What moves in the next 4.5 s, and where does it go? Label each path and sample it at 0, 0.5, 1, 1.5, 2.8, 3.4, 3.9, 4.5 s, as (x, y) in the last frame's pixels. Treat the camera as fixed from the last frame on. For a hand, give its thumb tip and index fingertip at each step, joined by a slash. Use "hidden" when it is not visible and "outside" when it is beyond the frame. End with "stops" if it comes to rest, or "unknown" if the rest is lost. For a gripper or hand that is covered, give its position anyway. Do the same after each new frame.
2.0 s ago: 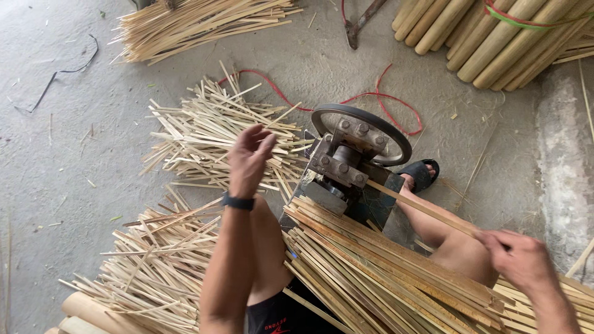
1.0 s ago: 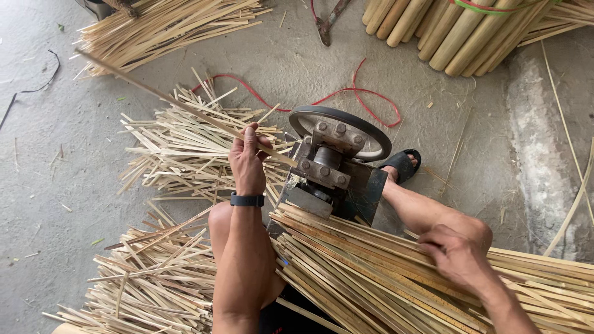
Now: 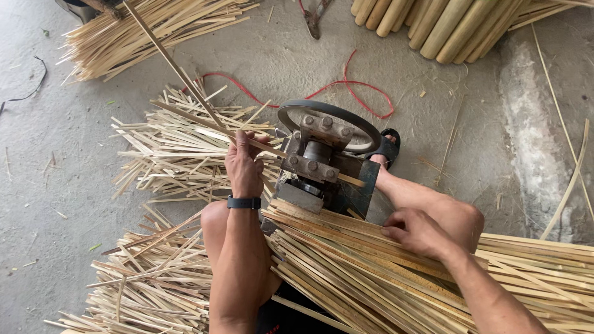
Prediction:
bunch of thin bamboo strips: (193, 91) (166, 126) (177, 112) (209, 109) (426, 159) (408, 110) (169, 100) (171, 130)
thin bamboo strip: hidden (432, 225) (429, 227) (437, 208) hidden hidden hidden hidden
thin bamboo strip: hidden hidden hidden hidden hidden (503, 182) (399, 194) hidden
left hand: (238, 133)/(251, 136) (205, 142)/(221, 139) (216, 139)/(232, 137) (241, 134)/(250, 140) (414, 228)/(403, 218) (401, 207)/(391, 206) (239, 133)/(234, 132) (203, 137)/(225, 137)
right hand: (383, 230)/(383, 224) (443, 215)/(445, 216) (426, 230)/(428, 230) (427, 203)/(426, 199) outside (520, 215)/(513, 213) (397, 204)/(399, 196) (427, 215)/(422, 211)

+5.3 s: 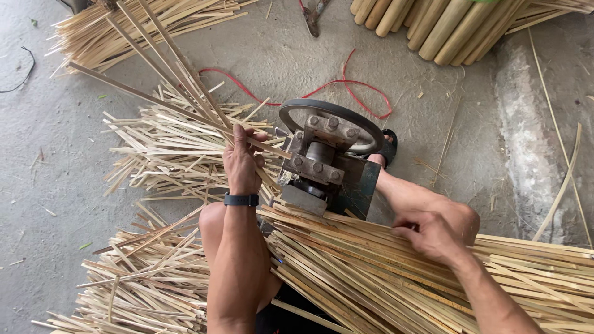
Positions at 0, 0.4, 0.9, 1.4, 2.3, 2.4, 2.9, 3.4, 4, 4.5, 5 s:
bunch of thin bamboo strips: (195, 97) (177, 120) (194, 108) (211, 100) (201, 95) (204, 92) (191, 90) (164, 110) (198, 99) (186, 130) (189, 114)
thin bamboo strip: hidden (423, 229) (411, 206) (179, 112) hidden hidden hidden hidden hidden hidden hidden
thin bamboo strip: hidden hidden hidden hidden (389, 197) (336, 179) (169, 105) hidden hidden hidden hidden
thin bamboo strip: hidden hidden hidden hidden hidden hidden hidden (439, 211) (282, 157) hidden hidden
thin bamboo strip: hidden hidden hidden hidden hidden hidden hidden hidden hidden (448, 213) (402, 203)
left hand: (235, 126)/(251, 133) (206, 132)/(226, 136) (235, 133)/(241, 140) (251, 131)/(256, 135) (250, 131)/(254, 131) (246, 127)/(256, 135) (231, 125)/(245, 129) (208, 129)/(226, 132) (244, 130)/(253, 137) (213, 135)/(231, 141) (223, 130)/(234, 137)
right hand: (392, 235)/(391, 231) (439, 225)/(438, 223) (405, 208)/(417, 211) (387, 239)/(388, 235) (438, 228)/(448, 220) (412, 231)/(418, 218) (401, 242)/(400, 236) (488, 234)/(493, 237) (406, 242)/(410, 230) (476, 231)/(479, 225) (437, 224)/(442, 212)

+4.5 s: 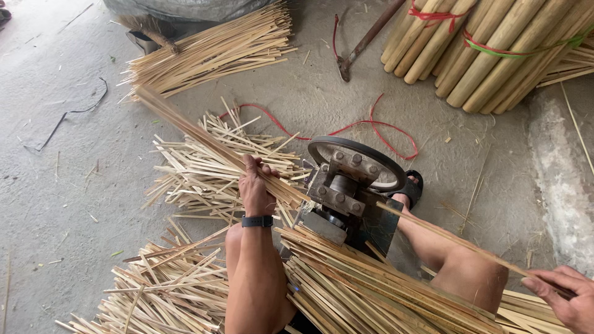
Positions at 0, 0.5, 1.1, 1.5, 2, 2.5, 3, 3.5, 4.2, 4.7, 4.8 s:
bunch of thin bamboo strips: (221, 150) (226, 136) (235, 127) (199, 137) (231, 130) (236, 130) (203, 136) (221, 134) (241, 131) (232, 127) (220, 129)
thin bamboo strip: (473, 249) (424, 234) (222, 148) hidden hidden hidden hidden hidden hidden hidden hidden
thin bamboo strip: hidden hidden hidden (446, 265) (426, 224) (225, 124) hidden hidden hidden hidden hidden
thin bamboo strip: hidden hidden hidden hidden hidden hidden hidden (435, 273) (403, 214) (214, 127) (203, 128)
left hand: (244, 156)/(259, 162) (254, 152)/(263, 159) (268, 150)/(275, 155) (230, 153)/(239, 154) (270, 155)/(265, 150) (272, 150)/(272, 152) (235, 150)/(245, 153) (246, 147)/(255, 154) (282, 157)/(277, 153) (264, 146)/(274, 150) (252, 146)/(258, 148)
right hand: (505, 271)/(509, 265) (461, 259)/(467, 247) (430, 283)/(432, 280) (517, 280)/(525, 286) (494, 266)/(496, 259) (431, 290)/(433, 289) (429, 299)/(431, 286) (486, 289)/(484, 281) (487, 259)/(492, 255) (432, 286)/(428, 279) (448, 281)/(442, 274)

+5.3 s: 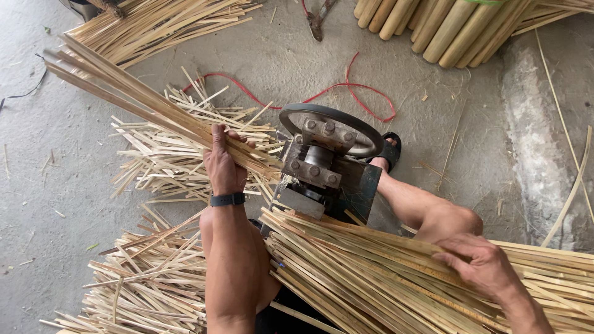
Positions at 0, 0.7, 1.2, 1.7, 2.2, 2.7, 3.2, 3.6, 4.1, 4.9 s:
bunch of thin bamboo strips: (167, 113) (208, 108) (186, 108) (203, 110) (191, 110) (182, 120) (192, 107) (205, 104) (208, 111) (196, 111)
thin bamboo strip: (399, 240) (373, 193) (170, 118) hidden hidden hidden hidden hidden hidden hidden
thin bamboo strip: hidden hidden (430, 217) (337, 183) (172, 120) hidden hidden hidden hidden hidden
thin bamboo strip: hidden hidden hidden hidden hidden (402, 252) (439, 223) (372, 193) (179, 112) hidden
left hand: (213, 128)/(226, 128) (248, 132)/(250, 130) (220, 128)/(231, 130) (244, 134)/(249, 136) (230, 129)/(237, 134) (217, 127)/(226, 135) (237, 131)/(237, 131) (254, 135)/(244, 127) (243, 130)/(247, 129) (240, 134)/(241, 131)
right hand: (437, 257)/(439, 247) (442, 233)/(451, 218) (468, 243)/(464, 235) (417, 235)/(422, 218) (413, 257)/(409, 251) (422, 260)/(424, 254) (494, 247)/(498, 248) (442, 232)/(449, 218) (418, 254)/(420, 240) (511, 248)/(516, 251)

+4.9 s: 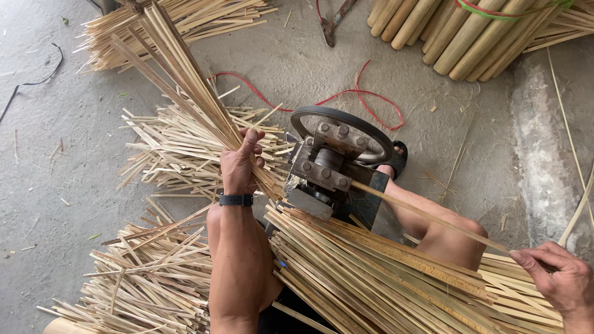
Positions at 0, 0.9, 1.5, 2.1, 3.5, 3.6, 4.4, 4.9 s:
bunch of thin bamboo strips: (209, 107) (196, 108) (216, 101) (183, 113) (213, 102) (213, 98) (210, 97) (196, 105)
thin bamboo strip: (445, 224) (183, 113) hidden hidden hidden hidden hidden hidden
thin bamboo strip: hidden (423, 245) (359, 187) hidden hidden hidden hidden hidden
thin bamboo strip: hidden hidden hidden hidden (361, 189) (296, 158) hidden hidden
thin bamboo strip: hidden hidden hidden hidden hidden hidden (404, 206) (182, 110)
left hand: (251, 131)/(251, 129) (231, 125)/(241, 126) (254, 128)/(256, 126) (221, 124)/(229, 134) (254, 128)/(253, 125) (254, 126)/(252, 124) (254, 131)/(250, 127) (235, 125)/(238, 125)
right hand: (515, 257)/(520, 260) (480, 256)/(487, 262) (435, 239)/(439, 232) (495, 247)/(498, 248) (423, 234)/(433, 221) (414, 249)/(421, 241) (447, 234)/(454, 223) (443, 259)/(444, 255)

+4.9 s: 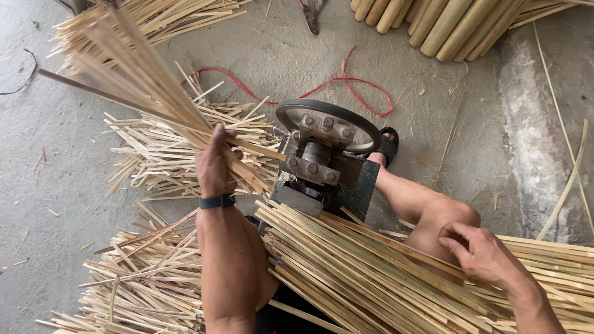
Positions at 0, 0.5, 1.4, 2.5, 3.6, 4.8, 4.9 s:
bunch of thin bamboo strips: (176, 109) (180, 111) (203, 104) (181, 109) (191, 111) (195, 123) (194, 131)
thin bamboo strip: hidden (408, 232) (195, 117) hidden hidden hidden hidden
thin bamboo strip: hidden hidden (398, 230) (159, 115) hidden hidden hidden
thin bamboo strip: hidden hidden hidden (407, 234) (173, 113) hidden hidden
left hand: (218, 128)/(221, 127) (222, 129)/(225, 132) (245, 130)/(249, 133) (216, 126)/(223, 131) (233, 130)/(233, 128) (211, 121)/(219, 127) (201, 126)/(212, 134)
right hand: (436, 248)/(437, 244) (443, 243)/(443, 236) (418, 242)/(418, 238) (430, 239)/(427, 235) (398, 267)/(402, 257) (391, 226)/(389, 224) (391, 225)/(391, 224)

